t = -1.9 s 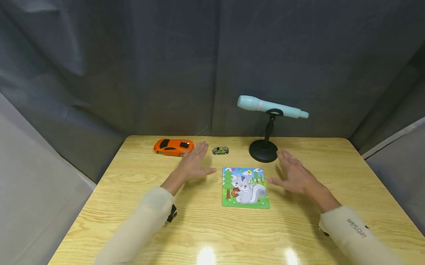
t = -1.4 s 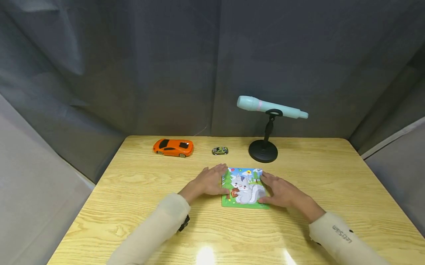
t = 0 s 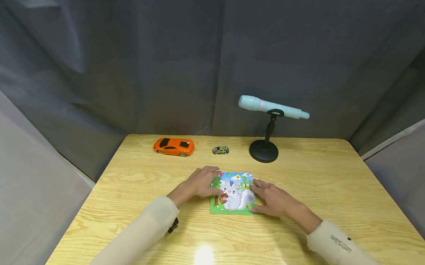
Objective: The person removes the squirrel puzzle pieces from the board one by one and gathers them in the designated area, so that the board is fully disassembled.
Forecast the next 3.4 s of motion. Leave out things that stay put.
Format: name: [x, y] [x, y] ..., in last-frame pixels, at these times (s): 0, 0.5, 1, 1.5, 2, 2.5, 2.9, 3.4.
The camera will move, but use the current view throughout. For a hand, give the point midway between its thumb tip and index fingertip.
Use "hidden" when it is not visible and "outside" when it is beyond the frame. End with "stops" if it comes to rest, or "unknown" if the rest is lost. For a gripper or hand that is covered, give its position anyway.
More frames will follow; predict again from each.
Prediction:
left hand: [228, 181] [248, 179] [252, 182] [252, 182] [252, 182] [252, 178] [251, 173] [244, 168]

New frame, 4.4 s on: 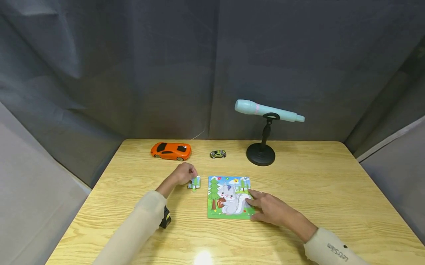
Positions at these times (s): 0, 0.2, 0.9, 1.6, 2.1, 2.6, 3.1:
left hand: [203, 175] [202, 176] [212, 171] [239, 180] [242, 186] [240, 183] [237, 177]

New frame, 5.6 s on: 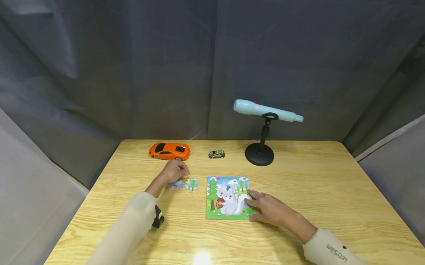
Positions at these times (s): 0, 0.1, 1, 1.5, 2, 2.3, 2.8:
left hand: [195, 171] [200, 171] [227, 188] [227, 190] [226, 182] [224, 177] [218, 170]

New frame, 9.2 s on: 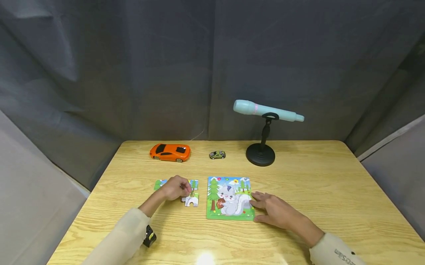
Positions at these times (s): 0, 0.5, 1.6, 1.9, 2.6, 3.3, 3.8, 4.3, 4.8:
puzzle piece with squirrel face: [228, 197] [228, 197] [228, 197] [229, 197] [229, 196] [228, 194] [217, 193] [187, 194] [173, 200]
left hand: [196, 191] [196, 192] [232, 187] [234, 190] [233, 186] [235, 185] [222, 182] [193, 183] [180, 189]

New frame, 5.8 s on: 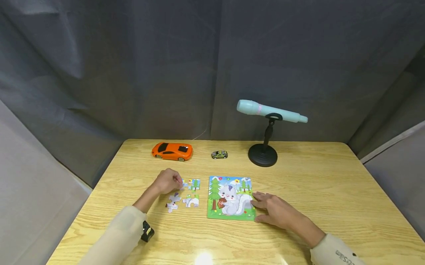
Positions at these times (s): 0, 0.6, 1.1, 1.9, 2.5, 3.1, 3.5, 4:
left hand: [189, 184] [219, 184] [227, 195] [226, 196] [227, 196] [227, 187] [226, 184] unknown
right hand: [258, 208] [258, 208] [258, 208] [251, 206] [233, 211] stops

